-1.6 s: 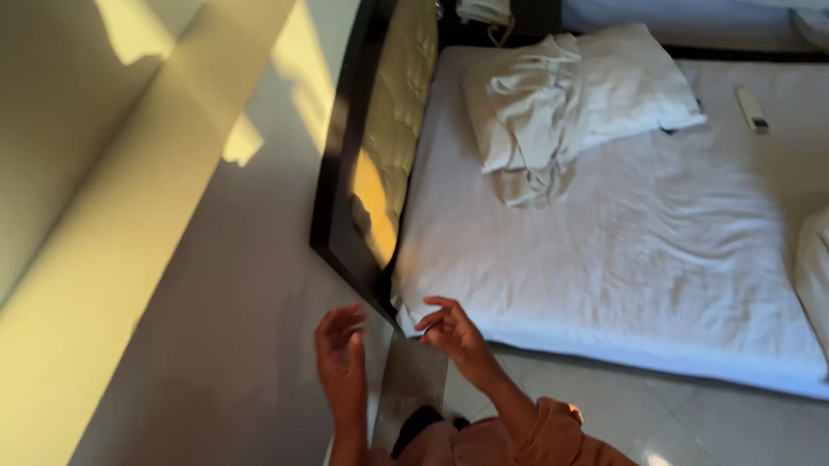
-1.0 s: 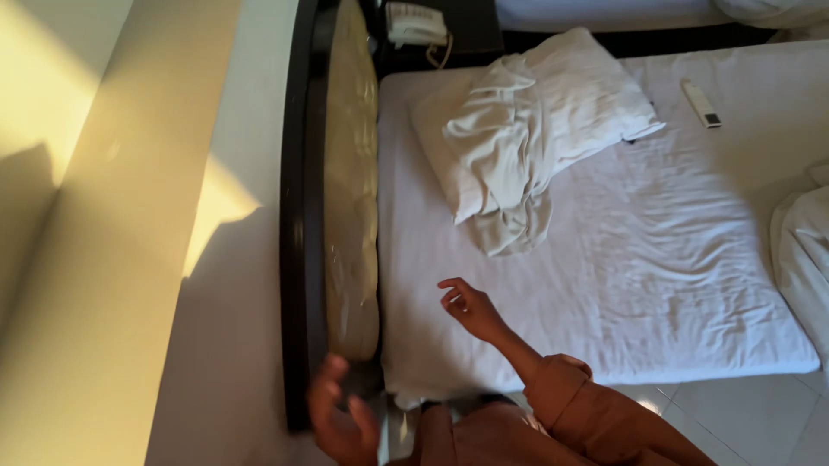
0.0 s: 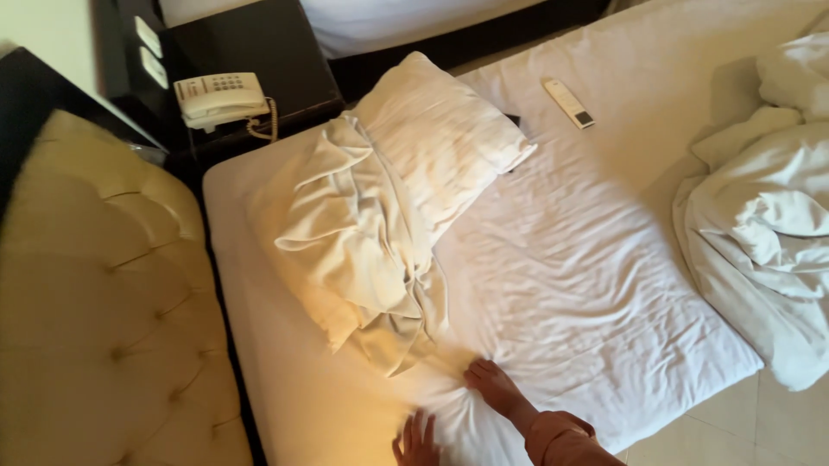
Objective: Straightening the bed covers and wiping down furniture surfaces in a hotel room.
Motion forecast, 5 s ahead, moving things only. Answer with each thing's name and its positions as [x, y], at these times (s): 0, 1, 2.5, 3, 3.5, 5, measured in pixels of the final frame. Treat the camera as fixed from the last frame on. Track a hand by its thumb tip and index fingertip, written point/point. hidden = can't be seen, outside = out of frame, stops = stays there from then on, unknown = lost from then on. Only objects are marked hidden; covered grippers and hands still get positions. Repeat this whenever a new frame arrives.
white duvet: [764, 220] [764, 220] [801, 139] [788, 106] outside [769, 81]
left hand: [439, 446]/[430, 407] [456, 435]/[456, 419] unknown
right hand: [469, 385]/[466, 376] [566, 394]/[563, 368] [777, 277]/[769, 245] [761, 162]/[780, 111] outside outside/[822, 117]

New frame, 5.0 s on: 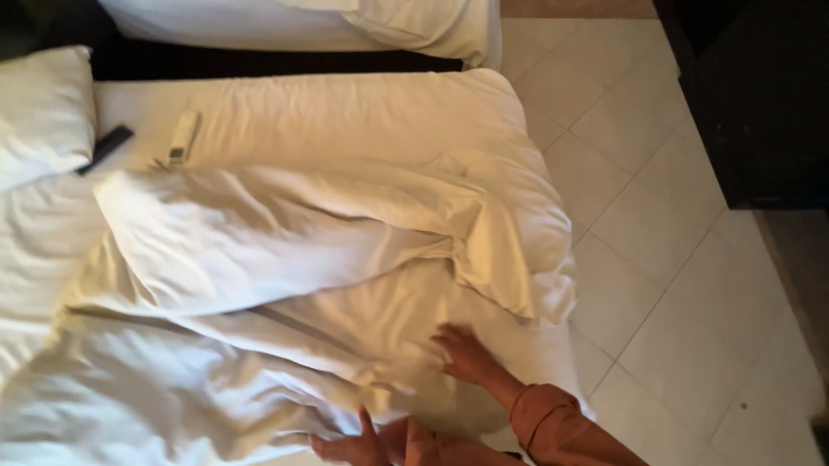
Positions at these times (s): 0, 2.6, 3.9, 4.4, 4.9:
left hand: [428, 445]/[408, 415] outside outside outside outside
right hand: [444, 372]/[432, 340] outside outside outside unknown

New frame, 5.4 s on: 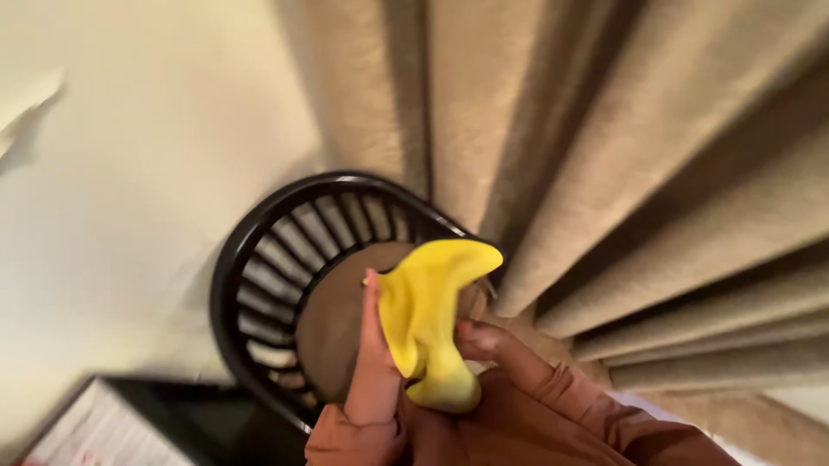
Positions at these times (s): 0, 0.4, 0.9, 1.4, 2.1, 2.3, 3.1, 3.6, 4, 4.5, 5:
yellow and grey cleaning cloth: [430, 311] [486, 301] [513, 323] [559, 360] [586, 385] [581, 382] [595, 325] [500, 255] [479, 265] [445, 232] [399, 217]
left hand: [379, 273]/[436, 273] [414, 325]/[419, 318] [442, 426]/[426, 412] outside [530, 446]/[511, 409] [583, 419]/[540, 395] [592, 376]/[580, 356] [487, 276]/[480, 257] [465, 282]/[459, 256] [466, 273]/[448, 252] [458, 319]/[450, 311]
right hand: [455, 330]/[429, 308] [499, 297]/[483, 286] [561, 256]/[558, 237] [601, 251]/[593, 223] [571, 350]/[562, 329] [583, 333]/[573, 312] [628, 302]/[629, 270] [509, 231]/[498, 214] [478, 285]/[470, 253] [447, 247]/[437, 219] [397, 228]/[378, 212]

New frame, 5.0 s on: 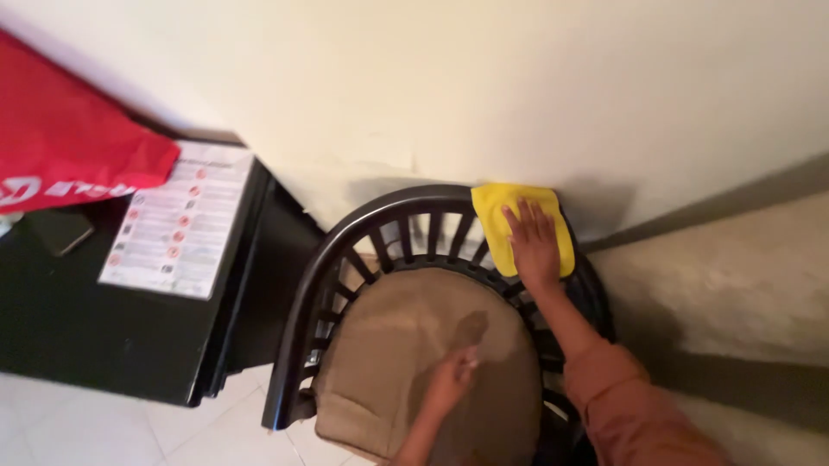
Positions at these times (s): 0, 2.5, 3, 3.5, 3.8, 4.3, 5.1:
yellow and grey cleaning cloth: [522, 229] [373, 447] [407, 387] [285, 249] [281, 247] [305, 185] [353, 123]
red tote bag: [67, 140] [67, 140] [67, 140] [67, 140] [67, 140] [67, 140] outside
right hand: [509, 236]/[507, 204] [369, 434]/[373, 413] [406, 351]/[401, 351] [290, 258]/[300, 229] [280, 282]/[291, 248] [293, 204]/[310, 173] [342, 138]/[352, 105]

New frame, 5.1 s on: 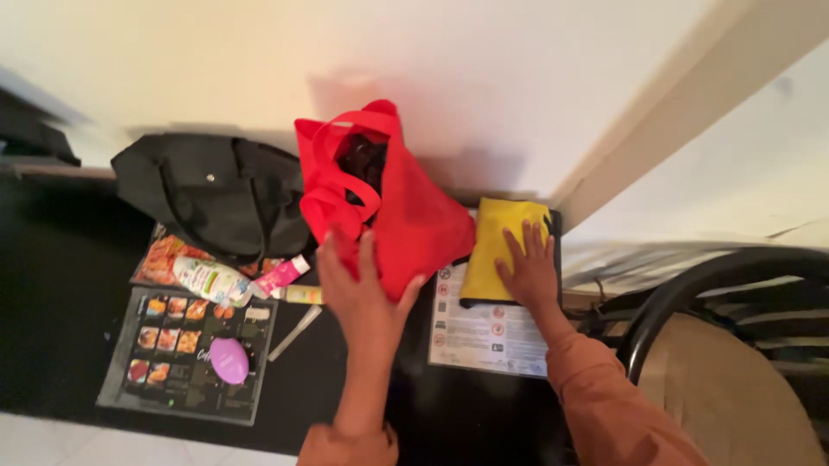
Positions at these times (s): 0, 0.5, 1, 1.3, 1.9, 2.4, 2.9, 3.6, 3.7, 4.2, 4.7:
yellow and grey cleaning cloth: [508, 249] [507, 256] [489, 282] [466, 339] [452, 356] [456, 360] [439, 434] [458, 390] [461, 389] [479, 433] outside
red tote bag: [380, 201] [391, 215] [380, 203] [370, 209] [384, 185] [413, 209] [460, 235] stops
black smartphone: [345, 350] [345, 350] [345, 350] [345, 350] [345, 350] [345, 350] [324, 326] [350, 396] [352, 423] outside [504, 425]
left hand: [419, 282]/[366, 240] [391, 240]/[382, 227] [366, 220]/[365, 213] [333, 203]/[333, 202] [374, 184]/[370, 170] [445, 213]/[445, 197] [377, 332]/[356, 323] [404, 422]/[362, 385] [410, 450]/[369, 413] outside/[416, 460] [530, 451]/[492, 399]
right hand: [496, 264]/[506, 231] [491, 268]/[507, 230] [475, 299]/[487, 258] [442, 353]/[454, 302] [428, 373]/[429, 321] [429, 366]/[438, 319] [418, 446]/[411, 394] [448, 393]/[447, 353] [447, 396]/[448, 355] [454, 444]/[450, 400] outside

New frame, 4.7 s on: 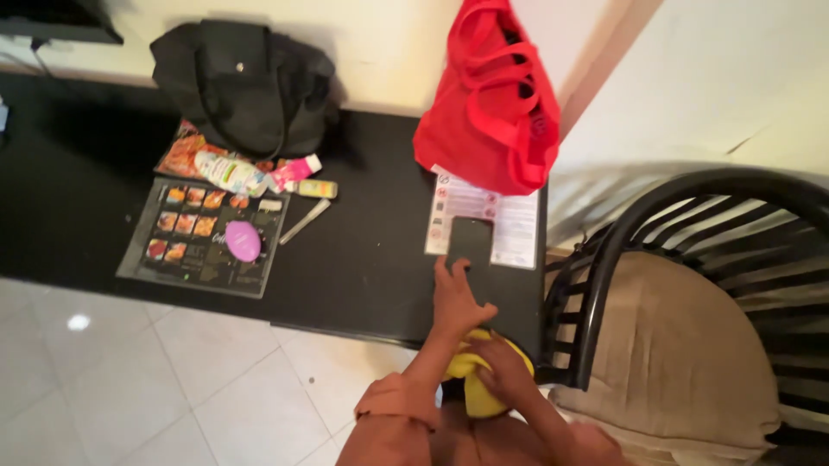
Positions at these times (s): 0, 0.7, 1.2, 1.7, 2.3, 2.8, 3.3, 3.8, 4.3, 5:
yellow and grey cleaning cloth: [487, 371] [516, 360] [405, 287] [366, 247] [382, 215] [381, 164] [339, 260] [412, 244] [306, 320] [426, 313]
black smartphone: [469, 256] [516, 238] [468, 216] stops
toiletry bunch (pink tube, small yellow bottle, thin stick): [306, 190] [306, 190] [306, 190] [306, 190] [306, 200] [307, 195] [307, 189] [275, 203] [240, 232] [383, 219]
left hand: [491, 306]/[465, 262] [524, 277]/[504, 233] [308, 393]/[301, 383] [281, 270]/[278, 252] [326, 233]/[320, 198] [314, 220]/[313, 194] [304, 203]/[302, 182] [282, 208]/[269, 199] [254, 234]/[238, 222] [384, 227]/[377, 215]
right hand: [481, 367]/[469, 345] [528, 367]/[521, 346] [382, 296]/[390, 261] [370, 251]/[366, 235] [374, 213]/[380, 192] [372, 163]/[375, 143] [336, 265]/[324, 246] [393, 252]/[398, 221] [303, 313]/[296, 299] [404, 308]/[418, 283]

